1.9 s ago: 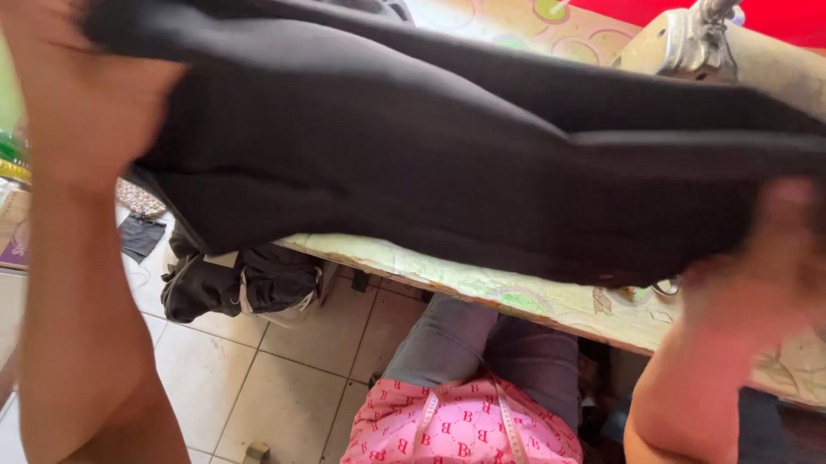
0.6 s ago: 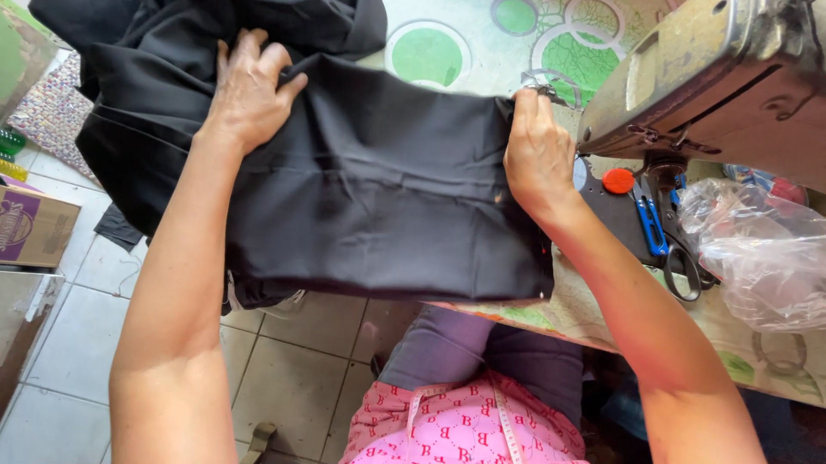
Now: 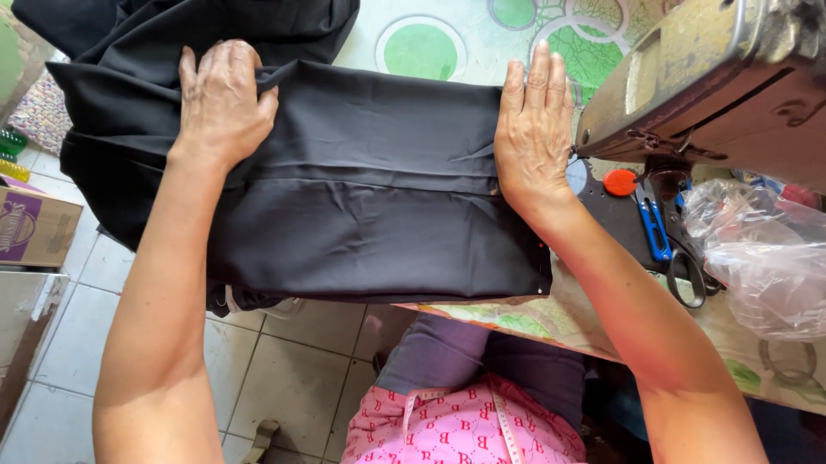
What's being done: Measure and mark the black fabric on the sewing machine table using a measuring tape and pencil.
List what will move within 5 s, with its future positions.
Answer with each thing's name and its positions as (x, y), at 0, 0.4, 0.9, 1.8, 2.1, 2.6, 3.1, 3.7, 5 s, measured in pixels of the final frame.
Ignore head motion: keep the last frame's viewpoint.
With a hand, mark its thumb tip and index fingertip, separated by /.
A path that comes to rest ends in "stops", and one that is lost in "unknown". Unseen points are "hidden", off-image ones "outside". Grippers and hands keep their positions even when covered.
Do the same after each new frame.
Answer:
black fabric trousers: (310, 174) (279, 162) (265, 167) (308, 167) (308, 167) (311, 171) (292, 179) (277, 172) (292, 175)
left hand: (271, 90)/(254, 62) (399, 143)/(403, 109) (403, 155)/(385, 91) (435, 186)/(440, 125) (444, 173)/(439, 123) (521, 111)/(518, 98) (518, 94)/(516, 89) (521, 97)/(511, 94) (406, 198)/(403, 131)
right hand: (527, 102)/(514, 63) (425, 172)/(430, 129) (462, 145)/(482, 90) (446, 336)/(419, 288) (463, 338)/(437, 306) (486, 326)/(464, 296) (480, 335)/(463, 302) (510, 309)/(507, 278) (482, 332)/(483, 288)

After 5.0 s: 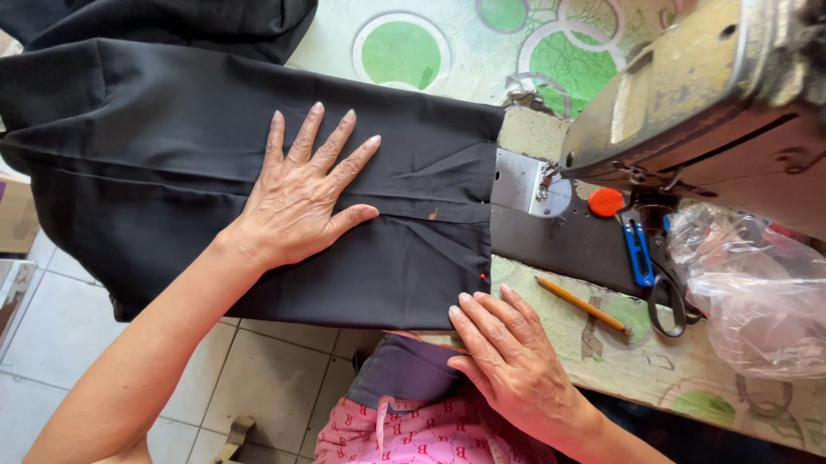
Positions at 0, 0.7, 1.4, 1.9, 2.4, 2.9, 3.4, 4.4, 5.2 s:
pink measuring tape: (491, 452) (491, 452) (508, 417) (543, 373) (468, 413) (513, 392) (495, 351) (477, 283) (561, 324)
left hand: (376, 210)/(377, 138) (412, 303)/(408, 205) (424, 311)/(419, 212) (439, 361)/(432, 368) (294, 343)/(291, 347) (391, 383)/(398, 391) (435, 280)/(434, 283) (451, 295)/(445, 291) (747, 325)/(779, 237)
right hand: (449, 357)/(452, 311) (470, 354)/(471, 314) outside (718, 449)/(689, 420) unknown

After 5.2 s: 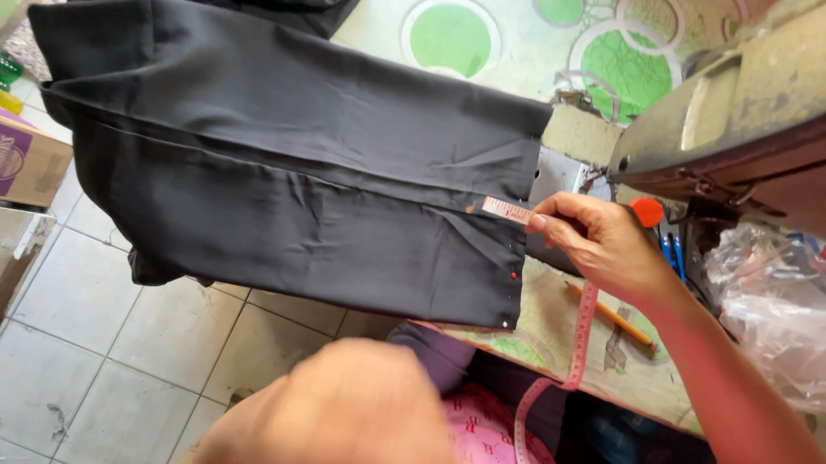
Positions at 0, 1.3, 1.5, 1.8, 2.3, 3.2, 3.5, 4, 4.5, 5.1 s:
pink measuring tape: (582, 329) (570, 309) (571, 310) (571, 308) (574, 311) (583, 309) (585, 305) stops
left hand: outside (521, 304)/(491, 210) (522, 308)/(491, 209) (521, 308)/(491, 206) (527, 305)/(494, 204) (529, 313)/(512, 207) stops
right hand: (541, 213)/(535, 229) (527, 209)/(529, 224) (527, 209)/(528, 224) (523, 210)/(527, 224) (521, 214)/(526, 224) (543, 216)/(546, 232) (541, 215)/(544, 231) (543, 214)/(546, 230) (540, 214)/(546, 231) (556, 216)/(558, 233)

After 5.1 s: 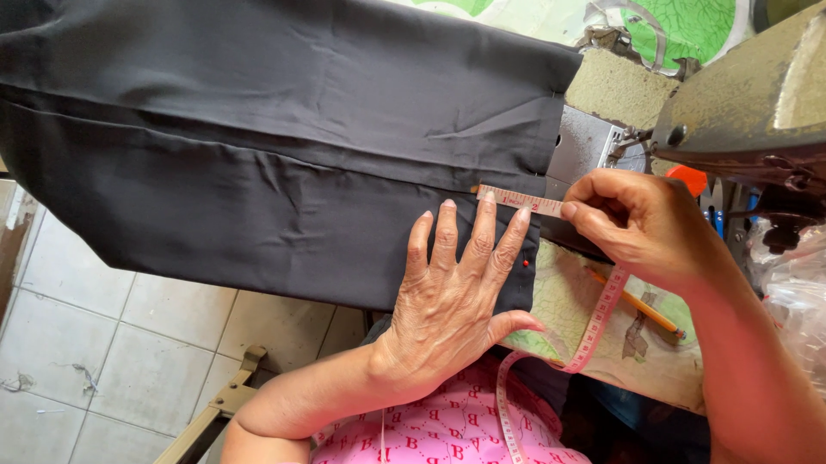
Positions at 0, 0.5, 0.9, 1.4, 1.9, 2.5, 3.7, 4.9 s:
pink measuring tape: (601, 316) (600, 316) (599, 316) (598, 320) (596, 323) (594, 324) (596, 320) (583, 331)
round orange tailor's chalk: (688, 179) (688, 179) (688, 179) (688, 179) (688, 179) (688, 179) (673, 200) (493, 194)
left hand: (539, 326)/(526, 212) (539, 327)/(526, 211) (539, 323)/(523, 207) (541, 317)/(522, 202) (541, 317)/(521, 202) (542, 316)/(520, 203) (546, 309)/(520, 209) (544, 309)/(508, 212)
right hand: (574, 212)/(575, 231) (569, 212)/(571, 231) (569, 212)/(571, 230) (560, 211)/(563, 227) (551, 212)/(553, 228) (548, 211)/(551, 228) (666, 216)/(667, 188) (493, 193)/(498, 176)

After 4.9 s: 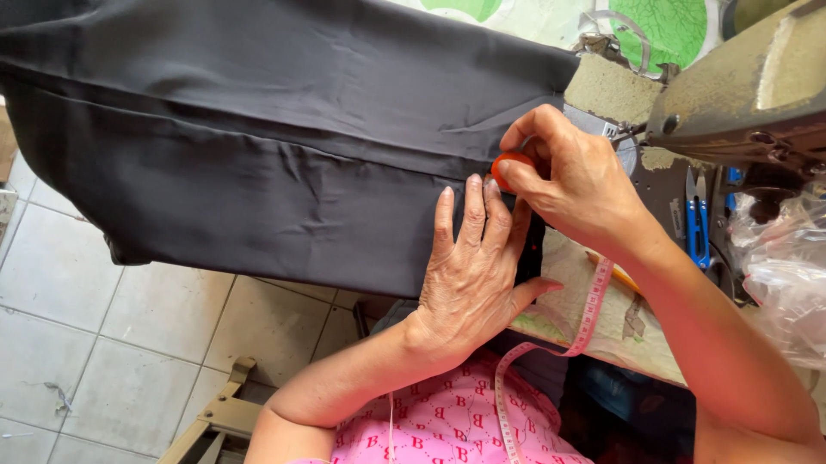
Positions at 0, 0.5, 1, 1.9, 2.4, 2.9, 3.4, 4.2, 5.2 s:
pink measuring tape: (594, 299) (592, 302) (593, 299) (595, 298) (599, 294) (596, 298) (586, 291) (570, 285) (575, 281)
round orange tailor's chalk: (511, 169) (501, 167) (503, 170) (553, 198) (639, 212) (615, 201) (608, 195) (598, 190) (611, 200)
left hand: (554, 284)/(521, 189) (557, 287)/(519, 190) (560, 287)/(520, 191) (557, 282)/(528, 184) (553, 288)/(533, 187) (552, 290)/(531, 186) (551, 291)/(531, 186) (545, 308)/(514, 213) (538, 314)/(504, 254)
right hand: (508, 171)/(512, 155) (505, 165)/(500, 154) (509, 168)/(503, 157) (554, 184)/(541, 177) (584, 210)/(588, 213) (564, 205)/(562, 196) (561, 197)/(557, 202) (553, 194)/(553, 204) (557, 205)/(561, 219)

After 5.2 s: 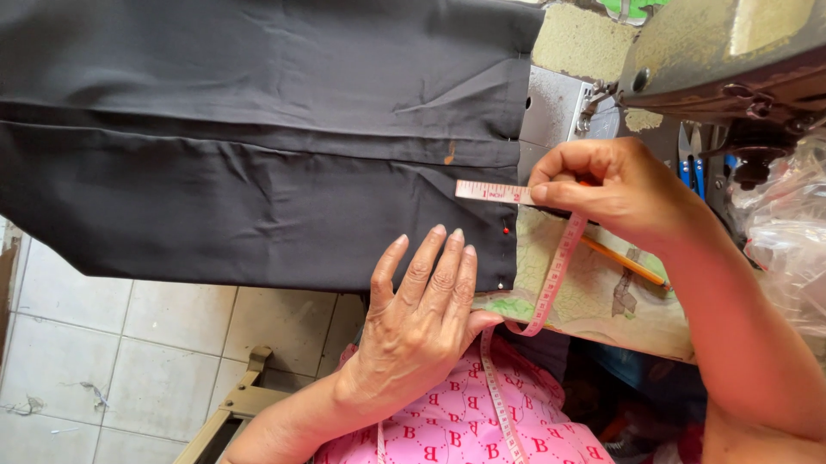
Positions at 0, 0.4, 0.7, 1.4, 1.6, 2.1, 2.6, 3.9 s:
pink measuring tape: (555, 271) (554, 273) (542, 264) (534, 269) stops
round orange tailor's chalk: (586, 183) (587, 192) (584, 168) (576, 173) (573, 173) (571, 175) stops
left hand: (508, 316)/(471, 252) (508, 305)/(468, 253) (510, 283)/(465, 219) (515, 282)/(474, 187) (515, 283)/(471, 186) (512, 289)/(472, 185) (517, 291)/(478, 185) (528, 286)/(481, 185)
right hand: (532, 190)/(537, 204) (532, 199)/(537, 207) (532, 174)/(533, 183) (523, 177)/(527, 185) (523, 177)/(525, 186) (521, 180)/(527, 191) stops

